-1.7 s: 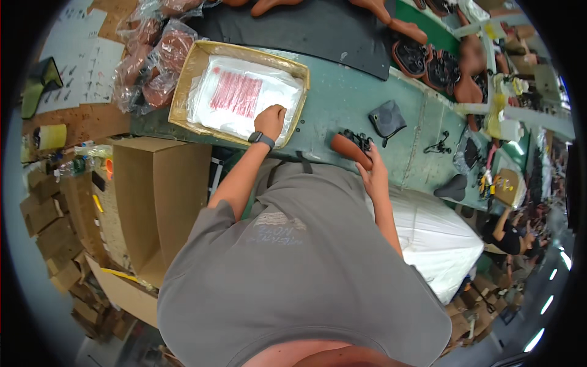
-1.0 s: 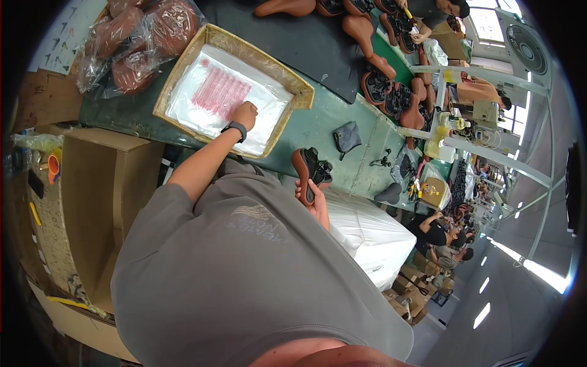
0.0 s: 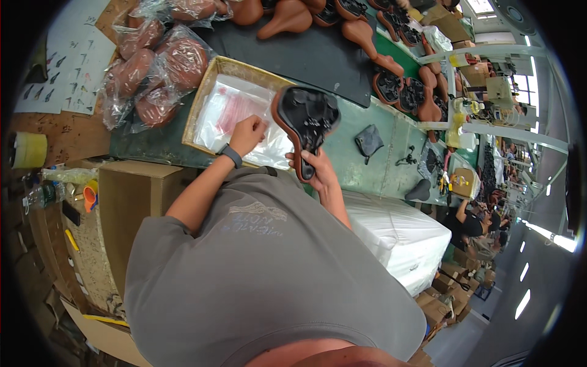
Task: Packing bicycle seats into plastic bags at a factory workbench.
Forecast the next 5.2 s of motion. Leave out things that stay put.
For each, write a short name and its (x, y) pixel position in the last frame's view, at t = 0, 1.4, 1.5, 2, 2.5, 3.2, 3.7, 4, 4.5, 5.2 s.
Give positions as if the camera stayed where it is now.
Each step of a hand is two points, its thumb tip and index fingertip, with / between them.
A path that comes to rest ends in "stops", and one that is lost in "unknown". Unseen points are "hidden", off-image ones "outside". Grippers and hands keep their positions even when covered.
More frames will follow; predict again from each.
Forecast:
brown bicycle seat: (305, 121) (288, 111) (298, 107) (284, 86) (135, 36) (133, 43) stops
brown bicycle seat: (287, 18) (287, 18) (287, 18) (287, 18) (287, 18) (327, 88) (336, 169) (316, 130) (291, 116) (263, 54)
clear plastic bag: (243, 115) (238, 128) (239, 122) (274, 73) (135, 36) (129, 48) stops
clear plastic bag: hidden hidden hidden hidden hidden (246, 117) (250, 121) (249, 120) (235, 135) (259, 57)
left hand: (264, 123)/(263, 129) (198, 134)/(205, 129) (186, 132)/(192, 126) (258, 120)/(259, 120) (158, 50)/(146, 50) (259, 141)/(256, 127) (276, 126)/(274, 127) (273, 140)/(276, 138) (205, 128)/(214, 126) (243, 75)/(234, 60)
right hand: (303, 151)/(301, 139) (294, 134)/(284, 129) (301, 132)/(289, 125) (279, 108)/(292, 86) (270, 33)/(283, 38) (322, 106)/(343, 89) (330, 180)/(322, 179) (314, 161)/(305, 149) (300, 160)/(283, 146) (272, 95)/(275, 70)

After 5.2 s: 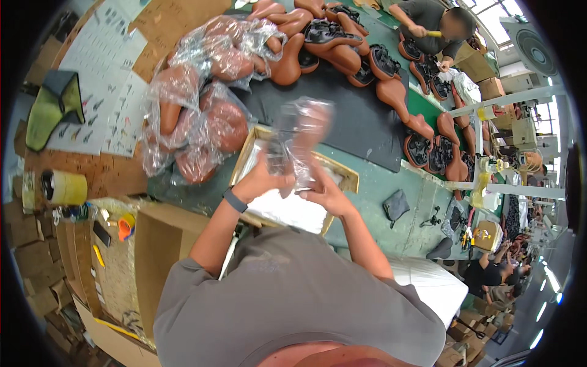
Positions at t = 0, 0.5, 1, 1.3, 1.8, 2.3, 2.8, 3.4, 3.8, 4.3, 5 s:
brown bicycle seat: (303, 138) (218, 98) stops
brown bicycle seat: (287, 62) (292, 68) (323, 129) (377, 207) (365, 230) (360, 254) (359, 257) (350, 255) (346, 241) (330, 211) (347, 169)
clear plastic bag: (299, 138) (214, 103) (215, 98) stops
clear plastic bag: hidden hidden hidden hidden (288, 189) (288, 189) (288, 189) (284, 188) (283, 198) (255, 200) (280, 185)
left hand: (283, 164)/(275, 142) (199, 150)/(184, 145) (291, 195)/(291, 189) (319, 208)/(312, 198) (320, 211)/(317, 207) (317, 212)/(315, 209) (317, 212)/(311, 208) (312, 203)/(312, 204) (310, 211)/(310, 208) (220, 202)/(223, 198) (230, 168)/(240, 164)
right hand: (309, 185)/(313, 156) (290, 44)/(307, 49) (346, 137)/(347, 142) (368, 220)/(366, 220) (352, 253)/(376, 246) (354, 265)/(349, 266) (351, 267)/(351, 265) (341, 263)/(343, 262) (337, 259)/(338, 244) (324, 236)/(320, 216) (337, 213)/(330, 193)

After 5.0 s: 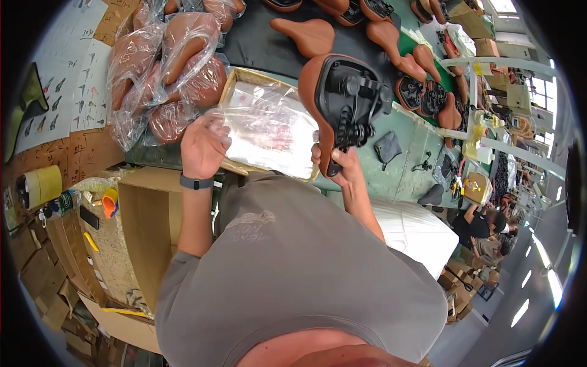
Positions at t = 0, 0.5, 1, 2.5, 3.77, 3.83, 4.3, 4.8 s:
brown bicycle seat: (341, 103) (301, 57) (168, 1) hidden hidden hidden hidden hidden
brown bicycle seat: (384, 38) (384, 38) (359, 122) (280, 134) (322, 91) (325, 71) (168, 10) hidden
brown bicycle seat: hidden hidden (352, 72) (352, 72) (352, 72) (352, 72) (349, 89) (348, 188)
clear plastic bag: (264, 127) (289, 50) (163, 2) hidden hidden hidden hidden hidden
clear plastic bag: hidden hidden (294, 121) (269, 160) (324, 78) (319, 60) (165, 16) hidden
clear plastic bag: hidden hidden hidden hidden hidden hidden (297, 124) (272, 131)
left hand: (205, 116)/(215, 110) (220, 42)/(225, 33) (295, 111)/(293, 107) (275, 162)/(278, 161) (316, 116)/(326, 111) (261, 58)/(271, 54) (264, 96)/(258, 89) (307, 142)/(302, 141)
right hand: (331, 154)/(320, 132) (335, 78)/(329, 69) (373, 108)/(386, 113) (289, 163)/(284, 154) (330, 119)/(327, 99) (343, 103)/(324, 91) (346, 121)/(366, 100) (345, 198)/(337, 196)

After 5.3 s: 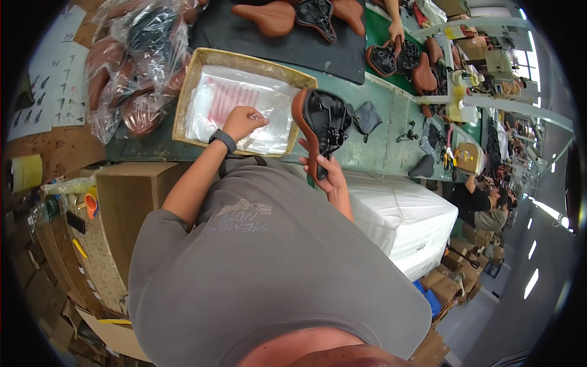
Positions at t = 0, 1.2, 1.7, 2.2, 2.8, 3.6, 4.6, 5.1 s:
brown bicycle seat: (322, 126) (267, 43) (160, 27) (157, 34) stops
brown bicycle seat: (316, 15) (316, 15) (317, 12) (331, 114) (318, 160) (303, 111) (265, 83) (308, 47)
clear plastic bag: (243, 112) (249, 33) (160, 32) (156, 40) stops
clear plastic bag: hidden hidden (241, 112) (241, 112) (243, 111) (242, 111) (232, 111) (233, 93)
left hand: (267, 123)/(262, 121) (174, 19)/(181, 13) (165, 35)/(136, 31) (283, 126)/(279, 118) (282, 126)/(280, 122) (255, 120)/(248, 121) (256, 121)/(257, 118) (177, 92)/(186, 87)
right hand: (319, 152)/(312, 140) (306, 62)/(297, 57) (316, 34)/(335, 27) (324, 131)/(329, 140) (324, 175)/(320, 179) (301, 146)/(299, 133) (276, 116)/(274, 109) (308, 101)/(299, 87)

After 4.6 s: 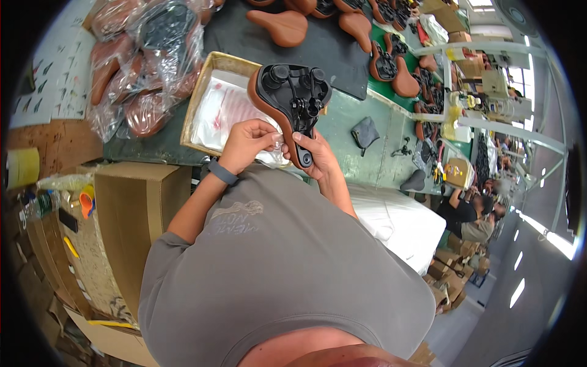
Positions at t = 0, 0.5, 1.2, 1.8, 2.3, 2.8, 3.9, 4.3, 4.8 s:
brown bicycle seat: (291, 101) (341, 76) (300, 24) (146, 7) hidden hidden hidden hidden hidden
brown bicycle seat: (282, 27) (282, 27) (286, 29) (290, 31) (340, 121) (322, 166) (316, 133) (310, 125) (324, 60)
clear plastic bag: (252, 124) (258, 107) (300, 22) (131, 21) hidden hidden hidden hidden hidden
clear plastic bag: hidden hidden hidden (250, 114) (254, 119) (264, 116) (250, 136) (266, 136) (325, 52)
left hand: (273, 134)/(273, 131) (196, 98)/(206, 93) (253, 71)/(252, 55) (132, 67)/(112, 63) (282, 131)/(277, 128) (282, 132)/(277, 129) (283, 143)/(287, 140) (265, 108)/(269, 115) (299, 96)/(286, 71)
right hand: (295, 133)/(290, 125) (329, 123)/(319, 107) (275, 73)/(284, 54) (262, 33)/(265, 16) (333, 136)/(344, 133) (314, 181)/(316, 184) (326, 167)/(317, 164) (320, 169)/(339, 133) (300, 107)/(316, 79)

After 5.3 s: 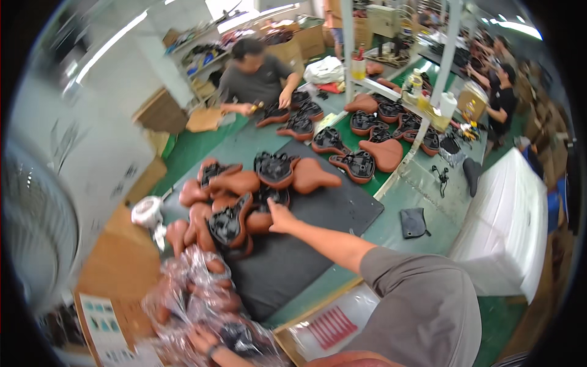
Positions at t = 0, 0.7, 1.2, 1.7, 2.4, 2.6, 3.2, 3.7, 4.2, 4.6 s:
brown bicycle seat: (272, 199) (388, 263) (417, 271) (412, 280) (398, 297) (378, 316) (356, 328) (346, 343) (348, 308) (266, 284)
clear plastic bag: hidden (328, 324) (333, 323) (333, 324) (343, 328) (353, 333) (347, 364) (338, 360) (319, 335) (271, 291)
left hand: (197, 327)/(193, 325) (366, 299)/(360, 301) (373, 299)/(366, 303) (358, 306)/(357, 307) (352, 319)/(349, 324) (360, 321)/(361, 322) outside/(326, 364) (366, 351)/(365, 345) (297, 331)/(300, 328) (241, 324)/(245, 320)
right hand: (270, 226)/(270, 197) (395, 259)/(404, 246) (393, 292)/(391, 280) (422, 290)/(422, 283) (418, 315)/(406, 302) (402, 330)/(389, 320) (379, 338)/(369, 334) (375, 357)/(366, 347) (378, 325)/(367, 298) (315, 240)/(322, 232)

